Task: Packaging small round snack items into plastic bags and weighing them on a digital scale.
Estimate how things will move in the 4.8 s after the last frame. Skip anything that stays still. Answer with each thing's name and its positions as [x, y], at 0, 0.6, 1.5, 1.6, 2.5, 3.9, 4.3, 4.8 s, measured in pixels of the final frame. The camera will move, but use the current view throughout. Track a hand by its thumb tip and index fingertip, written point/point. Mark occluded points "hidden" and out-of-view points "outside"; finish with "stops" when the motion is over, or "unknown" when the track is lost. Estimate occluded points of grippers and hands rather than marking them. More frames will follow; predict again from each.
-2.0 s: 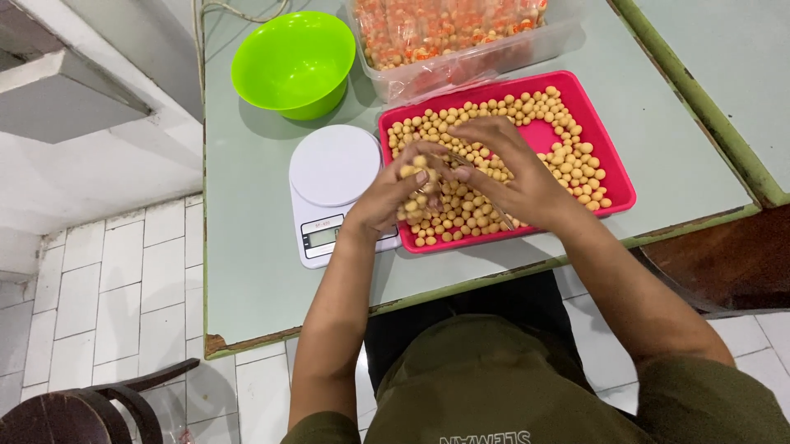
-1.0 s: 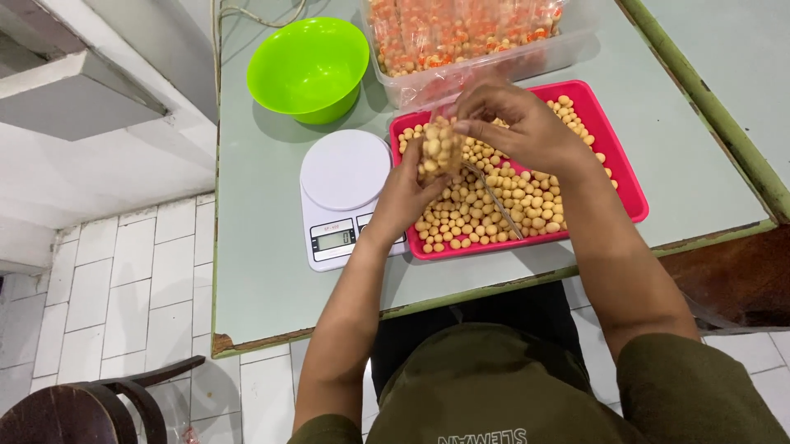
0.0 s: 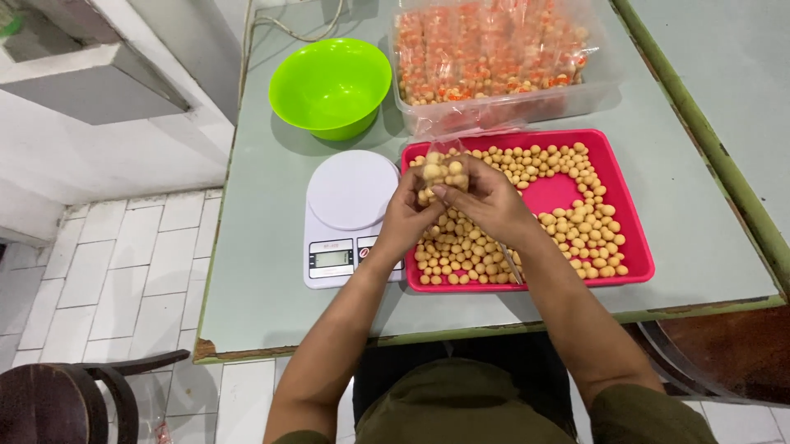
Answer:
clear plastic bag of round snacks: [443, 170] [454, 169] [455, 167] [456, 169] [452, 183] [452, 204] [452, 207] [451, 194]
left hand: [448, 199]/[436, 172] [447, 189]/[438, 172] [443, 187]/[438, 173] [442, 188]/[438, 174] [453, 197]/[447, 178] [451, 191]/[445, 177] [449, 190]/[446, 191] [457, 198]/[443, 171]
right hand: [439, 190]/[436, 167] [450, 185]/[448, 166] [450, 188]/[451, 156] [454, 184]/[452, 157] [462, 173]/[453, 164] [452, 184]/[459, 183] [450, 187]/[458, 184] [455, 180]/[461, 178]

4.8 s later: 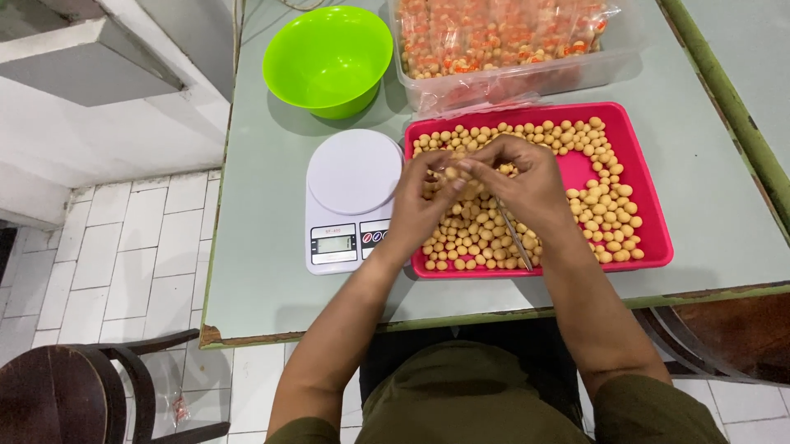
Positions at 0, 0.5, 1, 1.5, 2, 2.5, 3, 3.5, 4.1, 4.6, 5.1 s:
clear plastic bag of round snacks: [457, 179] [479, 168] [469, 191] [430, 153] [343, 178] [349, 175] stops
left hand: [463, 182]/[448, 153] [464, 176]/[452, 157] [457, 175]/[459, 174] [460, 204]/[449, 181] [481, 243]/[477, 230] [485, 244]/[482, 235] [483, 241]/[479, 233] [484, 240]/[483, 232] [483, 238]/[481, 231] [484, 238]/[481, 231] [480, 233]/[479, 226]
right hand: [461, 165]/[468, 161] [481, 152]/[490, 145] [471, 170]/[470, 159] [441, 137]/[443, 129] [344, 146]/[347, 134] [360, 132]/[370, 127] [372, 127]/[378, 122] [375, 130]/[380, 123] [374, 133]/[379, 125] [366, 140]/[374, 128] [371, 149]/[371, 130]

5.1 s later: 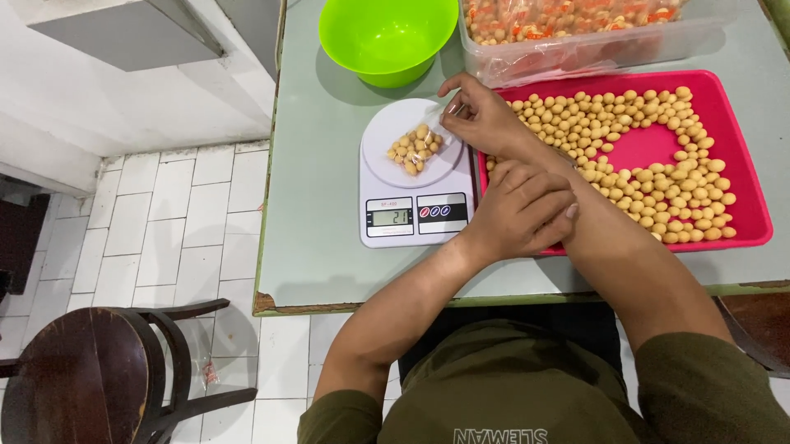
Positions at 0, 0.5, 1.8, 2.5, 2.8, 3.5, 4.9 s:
clear plastic bag of round snacks: [418, 146] [419, 144] [532, 141] [549, 157] [554, 157] [547, 145] [403, 150]
single round snack ball: hidden hidden hidden [588, 125] [611, 102] hidden hidden
left hand: [574, 206]/[571, 199] [572, 199]/[567, 195] [549, 162]/[529, 143] [570, 174]/[553, 138] [565, 178]/[548, 135] [563, 161]/[546, 133] [578, 298]/[600, 242]
right hand: [441, 117]/[442, 97] [445, 117]/[442, 97] [531, 150]/[554, 95] [554, 117]/[543, 128] [586, 98]/[549, 121] [565, 118]/[552, 118] [408, 118]/[414, 120]

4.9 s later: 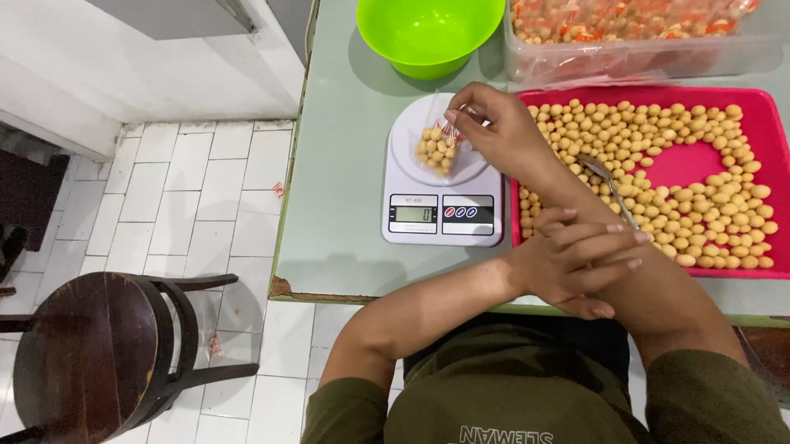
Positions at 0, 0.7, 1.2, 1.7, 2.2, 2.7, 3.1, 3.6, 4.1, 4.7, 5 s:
clear plastic bag of round snacks: [438, 147] [445, 151] [446, 151] [447, 151] [445, 151] [448, 150] [526, 92] [591, 166] [584, 179] outside outside
left hand: [608, 317]/[637, 262] [604, 297]/[627, 247] [604, 298]/[627, 248] [606, 296]/[626, 246] [606, 292]/[628, 245] [603, 276]/[619, 228] [564, 166]/[533, 138] [616, 209]/[579, 145] [607, 209]/[590, 154] [619, 204]/[599, 151] [620, 204]/[600, 154]
right hand: [448, 114]/[452, 116] [466, 106]/[472, 101] [472, 105]/[476, 105] [478, 104]/[482, 106] [476, 109]/[479, 108] [474, 121]/[479, 101] [527, 73]/[551, 45] [603, 183]/[670, 120] [622, 181]/[607, 168] outside outside

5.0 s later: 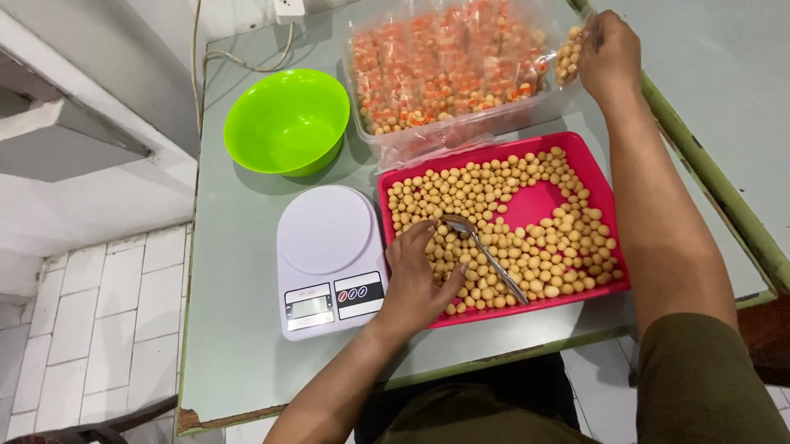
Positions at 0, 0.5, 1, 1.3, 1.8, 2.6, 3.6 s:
clear plastic bag of round snacks: [570, 54] [549, 62] [542, 70] stops
empty clear bag with orange print: hidden hidden hidden hidden [402, 155] [380, 230] [396, 248]
left hand: [464, 269]/[437, 229] [465, 270]/[440, 231] [467, 272]/[446, 233] [470, 282]/[462, 253] [462, 278]/[458, 258] [368, 228]/[375, 221] [403, 237]/[386, 252]
right hand: [596, 34]/[590, 37] [568, 64]/[561, 50] [555, 71]/[559, 30] [439, 118]/[433, 95] [414, 167]/[413, 161] [391, 197]/[384, 187] [400, 217]/[404, 201]

